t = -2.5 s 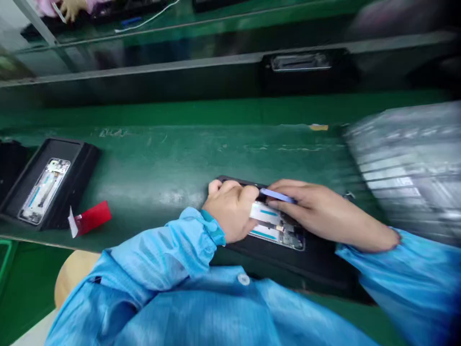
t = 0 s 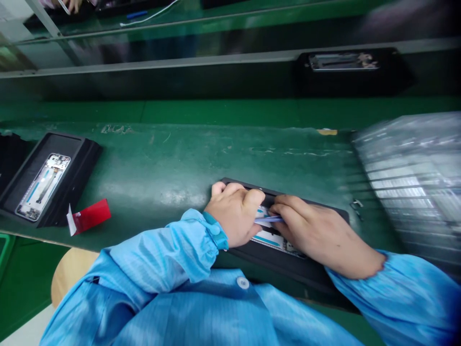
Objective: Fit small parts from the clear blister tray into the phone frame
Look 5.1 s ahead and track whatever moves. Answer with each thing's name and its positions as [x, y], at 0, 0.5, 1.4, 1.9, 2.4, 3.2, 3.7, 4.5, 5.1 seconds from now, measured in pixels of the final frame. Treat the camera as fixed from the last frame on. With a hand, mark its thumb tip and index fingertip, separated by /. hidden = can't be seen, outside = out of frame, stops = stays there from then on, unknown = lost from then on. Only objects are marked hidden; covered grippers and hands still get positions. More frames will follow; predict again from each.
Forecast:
purple tweezers: [269, 220] [269, 218] [272, 221] [266, 220] [269, 225] [269, 225] [405, 209] [335, 227] [334, 231]
right hand: [275, 215]/[267, 211] [275, 214]/[268, 210] [278, 218]/[272, 208] [275, 216]/[269, 210] [279, 225]/[272, 212] [285, 224]/[271, 209] [358, 212]/[337, 211] [292, 213]/[288, 215] [292, 214]/[289, 216]

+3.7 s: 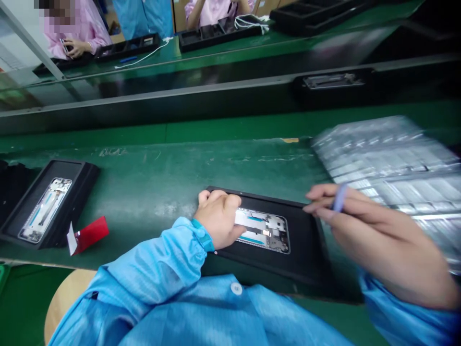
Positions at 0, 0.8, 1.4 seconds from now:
purple tweezers: [339, 198] [300, 220] [299, 224]
right hand: [310, 204]/[298, 206] [267, 212]/[265, 215] [266, 213]/[264, 215]

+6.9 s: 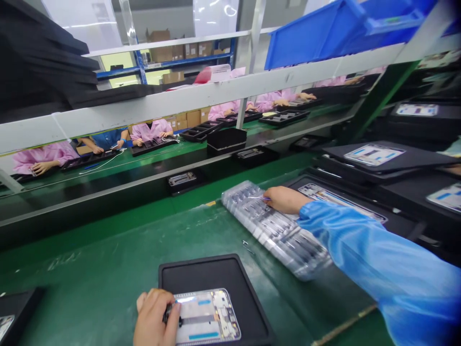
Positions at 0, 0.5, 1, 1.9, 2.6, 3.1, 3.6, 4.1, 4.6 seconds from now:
purple tweezers: [264, 198] [269, 201] [259, 230] [219, 340] [204, 308] [200, 310] [201, 315] [201, 314] [198, 308]
left hand: [169, 301]/[175, 306] [170, 304]/[176, 312] [188, 299]/[190, 295] [190, 314]/[194, 302] [186, 315]/[189, 298] [185, 314]/[188, 298] stops

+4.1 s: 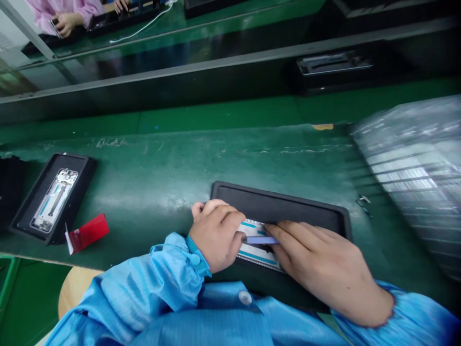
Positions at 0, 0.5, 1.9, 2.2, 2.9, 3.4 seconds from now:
purple tweezers: [260, 240] [258, 234] [326, 237] [329, 240] [360, 260] [297, 309]
left hand: [241, 230]/[246, 221] [240, 229]/[245, 220] [240, 230]/[242, 221] [240, 230]/[241, 221] [232, 226]/[240, 219] [209, 229]/[227, 230]
right hand: [275, 236]/[267, 226] [274, 241]/[262, 226] [281, 226]/[277, 227] [282, 229]/[277, 229] [302, 240]/[300, 242] [319, 288]/[288, 270]

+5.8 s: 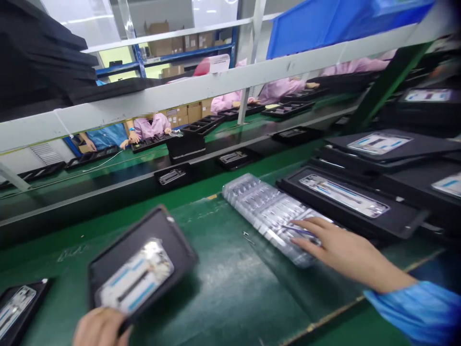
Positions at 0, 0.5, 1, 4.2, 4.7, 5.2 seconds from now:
purple tweezers: [303, 232] [261, 199] [236, 179] [288, 282] [279, 246] [271, 216]
clear blister tray: [272, 216] [272, 216] [272, 216] [272, 207] [225, 204] [207, 206]

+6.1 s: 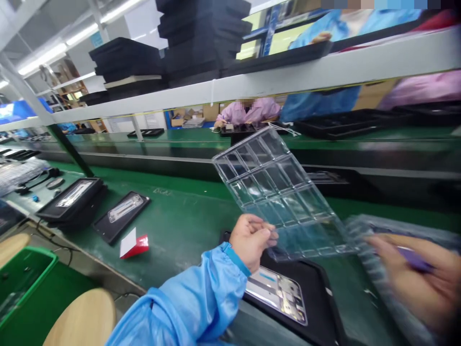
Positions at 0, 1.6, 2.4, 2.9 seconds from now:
clear blister tray: [281, 195] [99, 175] outside outside
left hand: [276, 229]/[258, 221] [92, 207]/[91, 204] outside outside

